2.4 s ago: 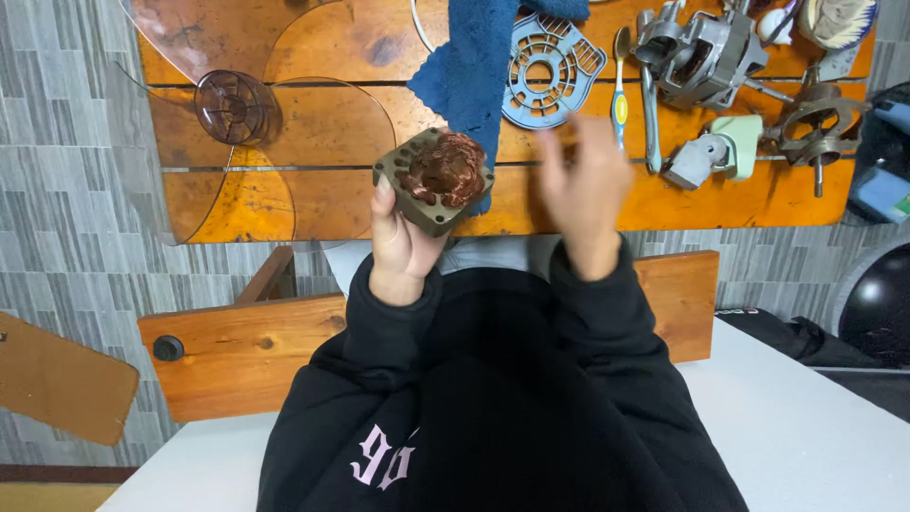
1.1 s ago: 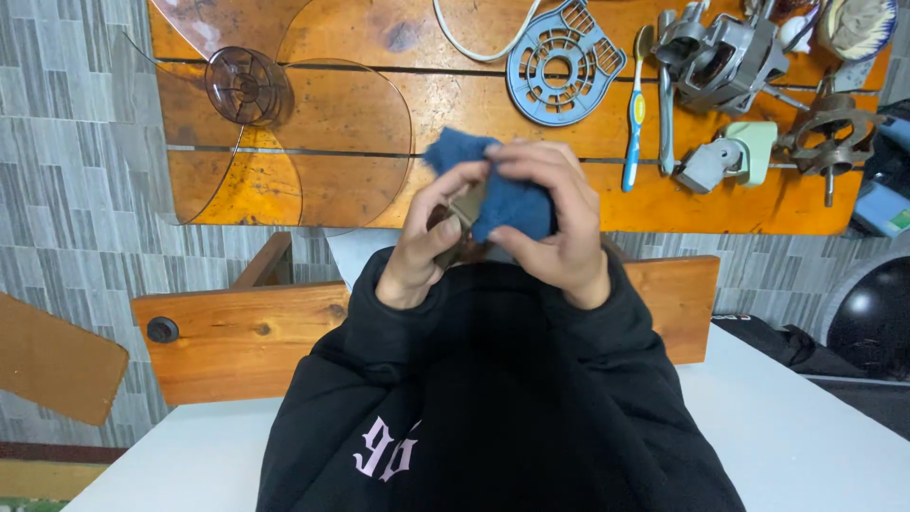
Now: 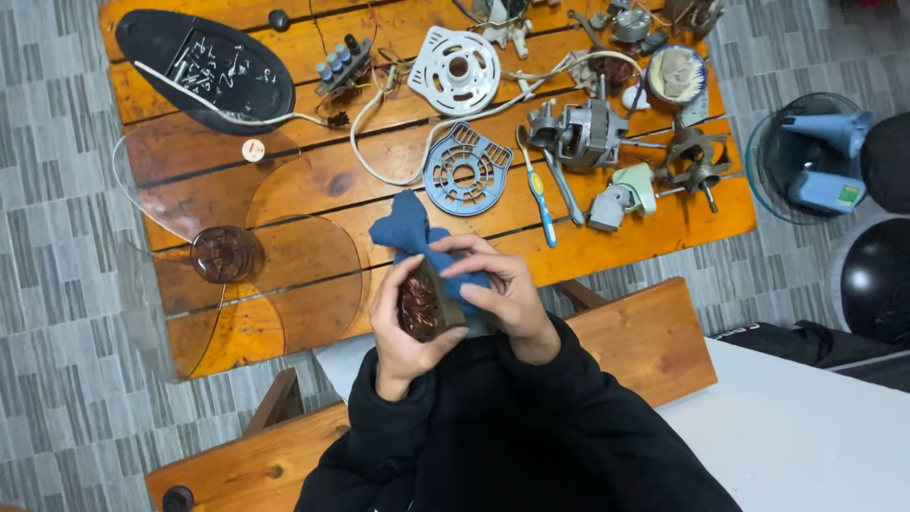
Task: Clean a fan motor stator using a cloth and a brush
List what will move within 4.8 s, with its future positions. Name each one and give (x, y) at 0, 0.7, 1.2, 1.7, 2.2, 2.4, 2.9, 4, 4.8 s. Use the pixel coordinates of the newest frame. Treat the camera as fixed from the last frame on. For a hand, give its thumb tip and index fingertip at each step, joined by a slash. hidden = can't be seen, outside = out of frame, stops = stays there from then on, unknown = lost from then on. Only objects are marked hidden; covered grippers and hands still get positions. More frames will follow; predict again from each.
copper-wound motor stator: (427, 302) (428, 306) (408, 298) (389, 292) (390, 296) (405, 295) (403, 294) (406, 298) (404, 289)
left hand: (469, 331)/(418, 259) (466, 341)/(420, 262) (439, 325)/(400, 256) (419, 315)/(386, 251) (404, 322)/(386, 257) (422, 320)/(401, 257) (424, 315)/(400, 254) (412, 314)/(403, 255) (433, 308)/(404, 243)
right hand: (463, 288)/(441, 273) (452, 269)/(442, 258) (444, 286)/(433, 274) (428, 297)/(417, 280) (424, 294)/(411, 281) (431, 273)/(421, 263) (423, 262)/(415, 256) (432, 262)/(422, 253) (441, 285)/(429, 271)

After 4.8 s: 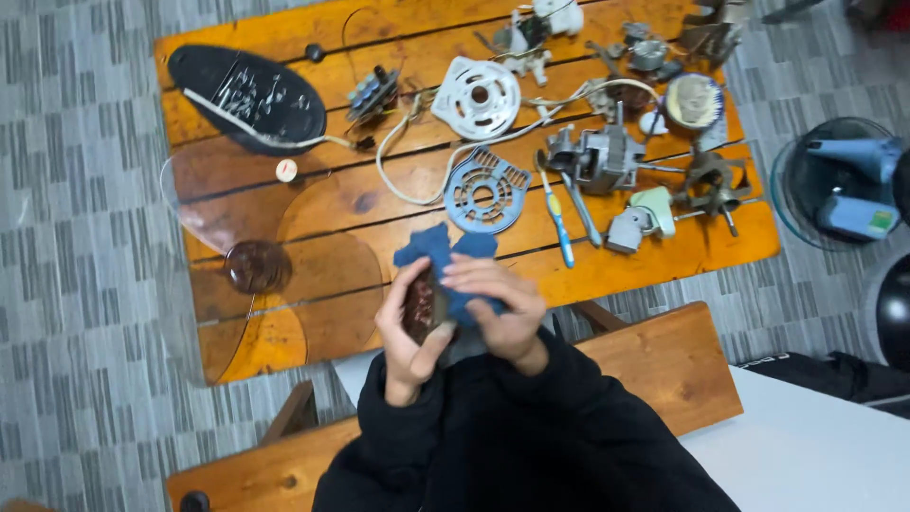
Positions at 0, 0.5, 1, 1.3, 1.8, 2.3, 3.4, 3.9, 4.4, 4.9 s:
copper-wound motor stator: (425, 306) (450, 306) (446, 311) (441, 305) (418, 315) (442, 317) (438, 315) (422, 306) (427, 298) (433, 291)
blue cloth: (452, 266) (467, 249) (463, 249) (466, 246) (513, 262) (485, 273) (465, 269) (456, 267) (468, 270) (465, 269)
left hand: (452, 325)/(427, 262) (482, 341)/(449, 255) (482, 349)/(444, 261) (471, 342)/(439, 255) (355, 332)/(438, 266) (393, 341)/(468, 274) (460, 356)/(432, 274) (448, 330)/(413, 256) (462, 321)/(418, 247) (464, 308)/(427, 241)
right hand: (461, 303)/(451, 290) (480, 290)/(470, 277) (492, 317)/(480, 301) (487, 317)/(477, 304) (580, 231)/(552, 235) (521, 272)/(500, 261) (460, 307)/(455, 281) (448, 320)/(441, 294) (461, 318)/(453, 295) (477, 297)/(462, 282)

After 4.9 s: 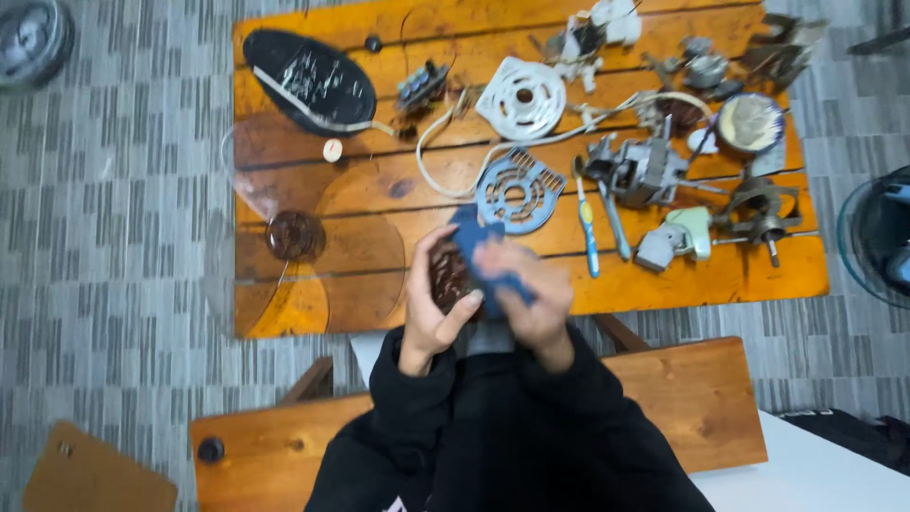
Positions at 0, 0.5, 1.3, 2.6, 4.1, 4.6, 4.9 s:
copper-wound motor stator: (451, 274) (428, 265) (407, 264) (405, 283) (426, 302) (456, 302) (465, 273)
blue cloth: (483, 256) (525, 245) (438, 287) (429, 256) (462, 270) (497, 297) (507, 286)
left hand: (478, 294)/(452, 226) (392, 261)/(414, 210) (423, 276)/(391, 232) (416, 306)/(387, 263) (462, 341)/(403, 235) (493, 332)/(452, 256) (486, 310)/(443, 226)
right hand: (491, 284)/(480, 269) (607, 233)/(575, 217) (430, 310)/(433, 251) (440, 299)/(443, 276) (480, 271)/(478, 249) (490, 277)/(460, 264) (500, 249)/(471, 239)

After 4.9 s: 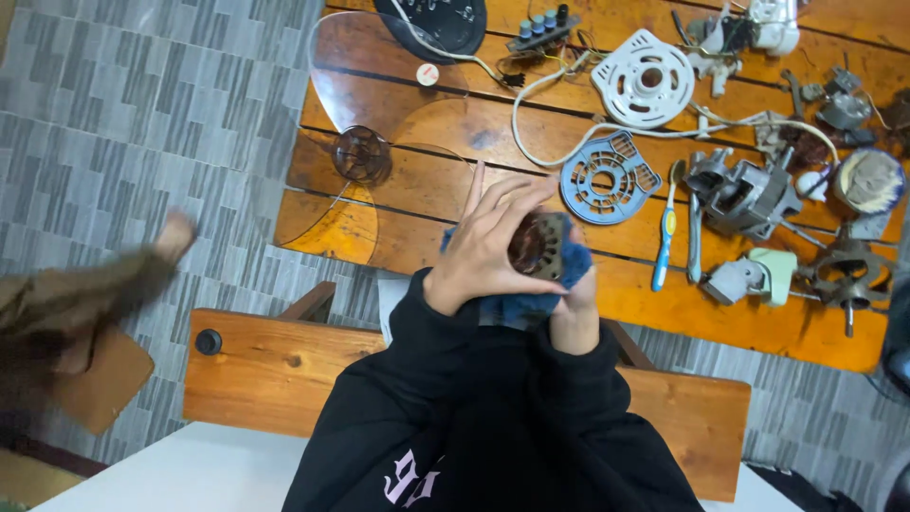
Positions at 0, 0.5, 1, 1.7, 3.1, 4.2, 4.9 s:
copper-wound motor stator: (539, 246) (580, 227) (538, 224) (537, 226) (538, 226) (544, 270) (567, 254)
blue cloth: (566, 270) (597, 222) (576, 214) (577, 226) (568, 215) (583, 227) (597, 214)
left hand: (564, 292)/(553, 192) (590, 272)/(551, 204) (555, 243)/(526, 205) (555, 250)/(522, 202) (526, 238)/(529, 165) (560, 319)/(530, 208) (544, 243)/(552, 199)
right hand: (573, 232)/(544, 212) (627, 250)/(626, 210) (565, 249)/(607, 206) (594, 223)/(569, 254) (593, 230)/(577, 208) (637, 293)/(600, 230) (614, 269)/(627, 226)

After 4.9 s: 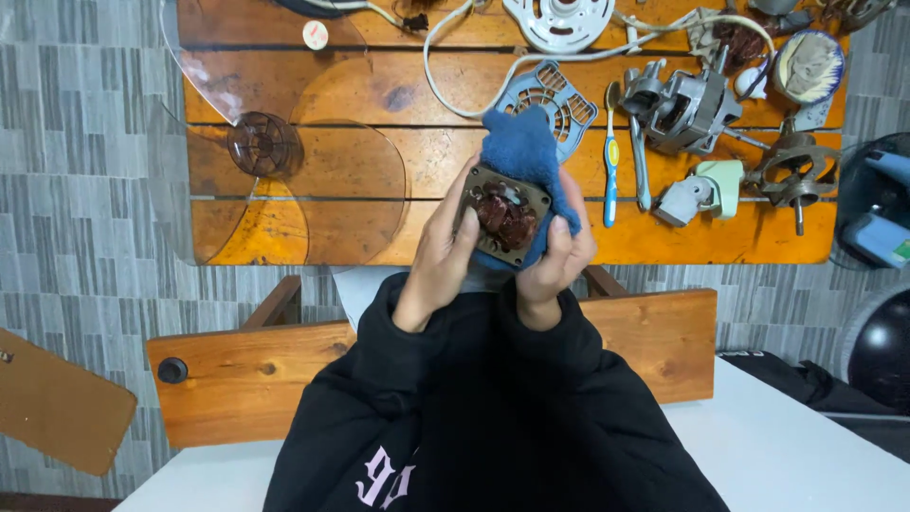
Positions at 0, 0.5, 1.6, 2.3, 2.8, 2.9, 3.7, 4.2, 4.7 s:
copper-wound motor stator: (505, 215) (501, 217) (451, 220) (468, 234) (451, 212) (455, 211) (475, 186) (521, 199) (502, 213)
blue cloth: (529, 164) (543, 176) (463, 175) (495, 199) (482, 183) (483, 186) (517, 194) (551, 184) (529, 181)
left hand: (474, 211)/(478, 157) (469, 213)/(475, 176) (448, 205)/(438, 192) (471, 223)/(459, 207) (443, 188)/(441, 181) (447, 186)/(448, 181) (441, 152)/(424, 154) (515, 210)/(495, 199) (490, 195)/(518, 209)
right hand: (557, 221)/(563, 170) (599, 206)/(573, 190) (525, 225)/(481, 188) (504, 220)/(503, 209) (495, 203)/(493, 189) (494, 190)/(496, 180) (538, 201)/(545, 191) (578, 170)/(579, 160) (526, 202)/(536, 184)

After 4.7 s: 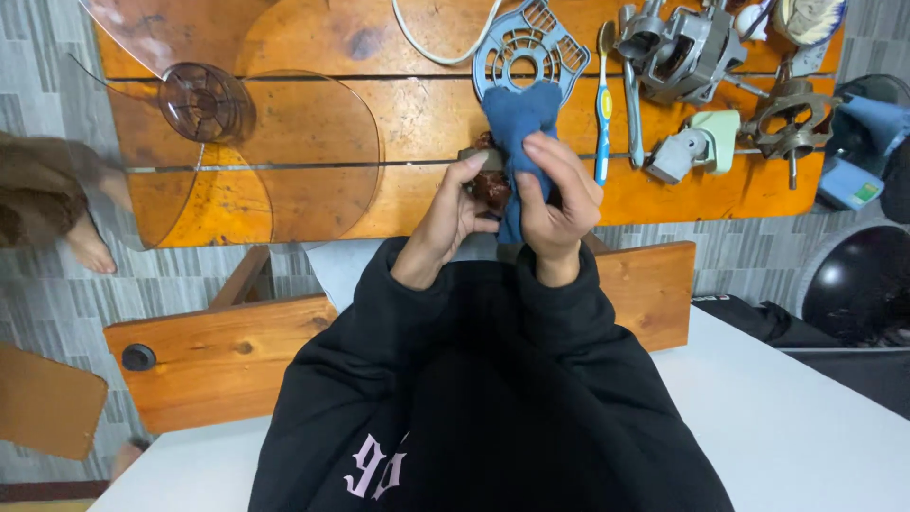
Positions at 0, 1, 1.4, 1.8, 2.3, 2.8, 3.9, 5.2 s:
copper-wound motor stator: (486, 176) (481, 167) (480, 163) (474, 164) (476, 162) (482, 161) (474, 169) (467, 162)
blue cloth: (520, 142) (510, 143) (508, 140) (505, 138) (508, 144) (514, 143) (506, 126) (517, 145)
left hand: (474, 158)/(503, 171) (470, 164)/(493, 156) (464, 162)/(489, 153) (464, 158)/(487, 148) (463, 160)/(487, 152) (473, 165)/(479, 147) (503, 189)/(414, 103) (506, 179)/(416, 99)
right hand: (517, 167)/(528, 146) (520, 164)/(534, 141) (521, 159)/(525, 132) (510, 165)/(526, 136) (519, 163)/(528, 136) (536, 164)/(534, 135) (524, 159)/(515, 144) (528, 149)/(533, 189)

